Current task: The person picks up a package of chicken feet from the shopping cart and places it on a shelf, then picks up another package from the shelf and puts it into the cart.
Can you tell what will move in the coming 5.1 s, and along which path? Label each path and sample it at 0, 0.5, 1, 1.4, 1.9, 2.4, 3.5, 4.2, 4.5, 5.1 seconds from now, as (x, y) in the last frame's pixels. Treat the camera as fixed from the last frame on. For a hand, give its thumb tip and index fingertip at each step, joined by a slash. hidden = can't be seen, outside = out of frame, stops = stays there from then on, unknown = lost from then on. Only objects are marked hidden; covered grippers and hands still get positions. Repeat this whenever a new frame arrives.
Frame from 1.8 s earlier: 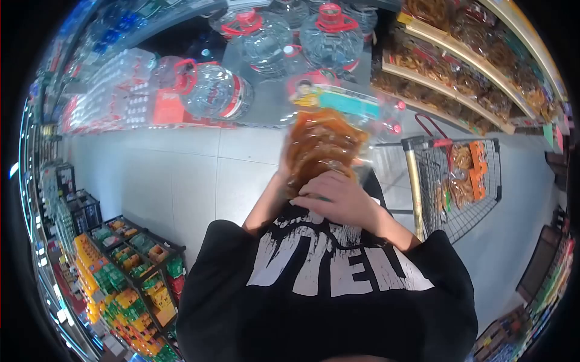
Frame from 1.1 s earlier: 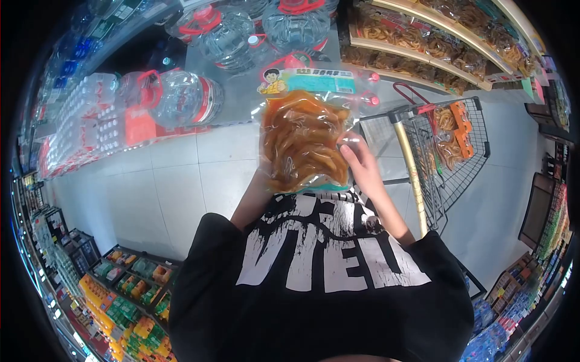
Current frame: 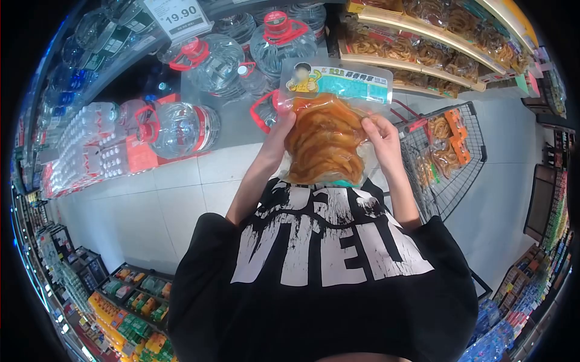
teal-label chicken feet package: (330, 129) (336, 117) (356, 112) (355, 109) (345, 90) (340, 79) (396, 67) (406, 78) (381, 44) (366, 41)
left hand: (292, 110)/(306, 107) (302, 97)/(316, 99) (336, 93)/(342, 98) (334, 88)/(341, 92) (321, 70)/(333, 77) (318, 71)/(318, 75) (372, 37)/(379, 47) (385, 44)/(390, 55) (390, 39)/(410, 64) (378, 41)/(392, 64)
right hand: (365, 120)/(359, 117) (365, 106)/(362, 111) (381, 106)/(375, 105) (380, 106)/(374, 103) (373, 86)/(366, 88) (363, 73)/(359, 79) (435, 76)/(415, 65) (445, 88)/(421, 77) (447, 94)/(425, 95) (437, 90)/(417, 95)

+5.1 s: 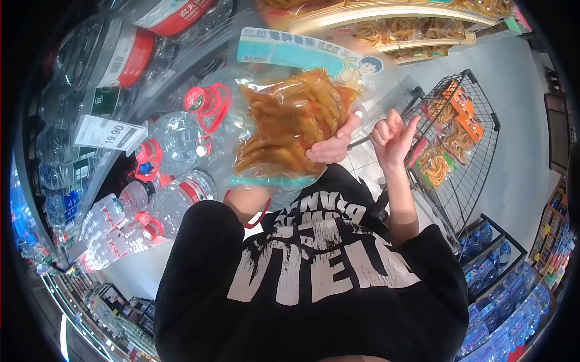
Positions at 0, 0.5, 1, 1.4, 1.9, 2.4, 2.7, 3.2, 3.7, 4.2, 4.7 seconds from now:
teal-label chicken feet package: (292, 113) (363, 106) (364, 106) (358, 107) (393, 35) hidden hidden hidden hidden hidden hidden
wire shopping cart: (446, 156) (446, 156) (446, 156) (446, 156) (446, 156) (446, 156) (446, 156) (446, 156) (446, 156) (446, 156) (467, 185)
left hand: (310, 101)/(338, 135) (314, 82)/(333, 84) (315, 82)/(336, 81) (318, 82)/(330, 80) (305, 75)/(299, 34) unknown
right hand: (421, 116)/(395, 131) (420, 123)/(382, 100) (416, 129)/(386, 108) (385, 131)/(387, 108) (416, 88)/(423, 67) unknown

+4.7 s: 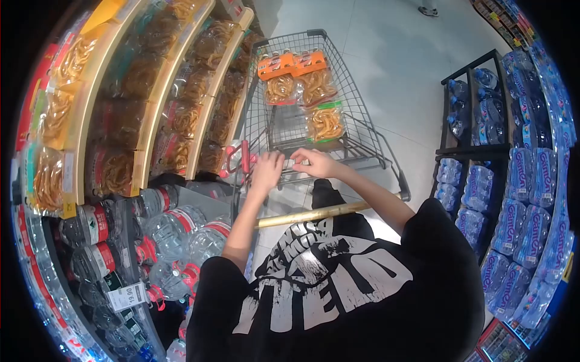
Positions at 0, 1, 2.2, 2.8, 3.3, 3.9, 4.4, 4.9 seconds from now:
green-label chicken feet package: (325, 122) (325, 123) (234, 129) (150, 214) (146, 266) (136, 267) (144, 246) (152, 230)
wire shopping cart: (308, 113) (302, 108) (249, 126) stops
left hand: (281, 158)/(278, 155) (276, 161)/(275, 162) (203, 176)/(211, 161) (173, 249)/(164, 236) (171, 242)/(179, 231) (163, 252)/(169, 234) (166, 255)/(169, 257) (169, 245)/(167, 246)
right hand: (295, 169)/(295, 158) (333, 131)/(346, 134) (275, 141)/(281, 130) (208, 224)/(207, 205) (193, 300)/(171, 304) (173, 305)/(158, 282) (165, 236)/(167, 224) (170, 219)/(172, 202)

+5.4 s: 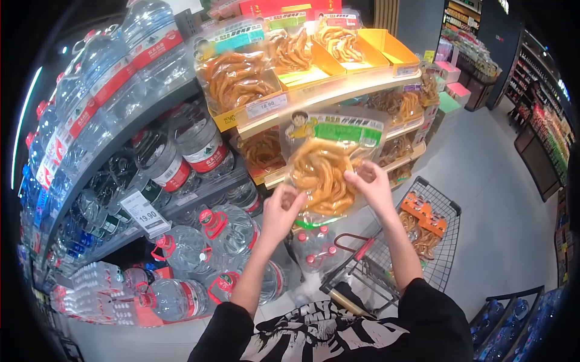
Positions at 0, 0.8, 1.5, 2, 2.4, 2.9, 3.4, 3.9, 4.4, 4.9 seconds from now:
green-label chicken feet package: (327, 168) (366, 25) (301, 42) (296, 47) (298, 51) (294, 48) (298, 52) stops
left hand: (302, 194)/(294, 198) (313, 93)/(306, 71) (318, 111)/(304, 84) (318, 111)/(303, 83) (317, 110)/(303, 83) (319, 113)/(301, 87) (316, 113)/(303, 81) (315, 111)/(303, 81) stops
right hand: (347, 173)/(353, 169) (377, 30)/(388, 32) (301, 37)/(320, 32) (307, 35)/(313, 35) (311, 40)/(326, 27) (290, 79)/(300, 56) (351, 79)/(346, 68) (464, 313)/(474, 301) unknown

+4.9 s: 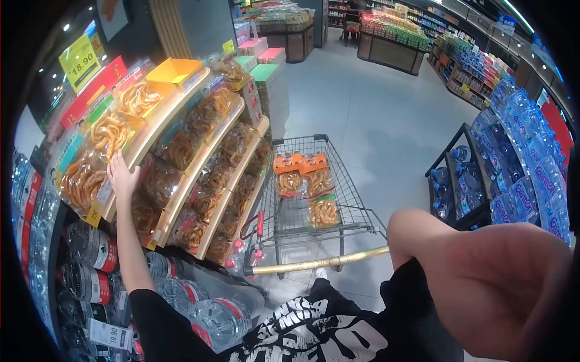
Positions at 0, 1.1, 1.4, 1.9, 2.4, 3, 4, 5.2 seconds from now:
green-label chicken feet package: (324, 211) (324, 211) (324, 211) (324, 211) (331, 218) (327, 226) (329, 228) (313, 208)
wire shopping cart: (310, 201) (311, 205) (313, 199) (321, 198) (322, 192) (319, 190) (314, 191) (317, 186)
left hand: (134, 167)/(118, 149) (285, 246)/(273, 244) (288, 241)/(276, 233) (312, 209)/(310, 206) (322, 215)/(316, 212) (328, 222)/(325, 221) (320, 219)/(317, 221) (306, 198)/(304, 199)

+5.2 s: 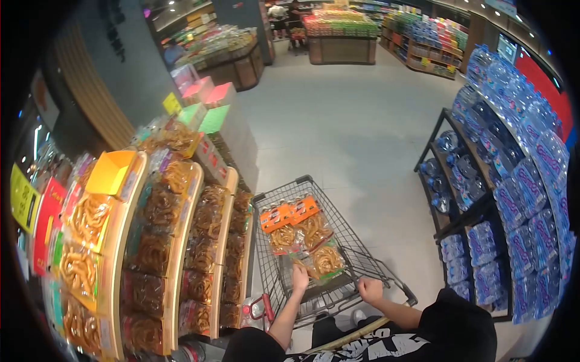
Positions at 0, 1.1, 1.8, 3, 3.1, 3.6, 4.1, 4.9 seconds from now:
green-label chicken feet package: (311, 266) (307, 303) (359, 338) outside outside outside outside outside
wire shopping cart: (308, 253) (322, 266) stops
left hand: (300, 267)/(298, 267) (284, 321)/(284, 313) (325, 355)/(327, 357) outside outside outside outside outside
right hand: (359, 283)/(359, 287) (359, 276)/(358, 273) (378, 319)/(369, 311) outside outside outside outside outside

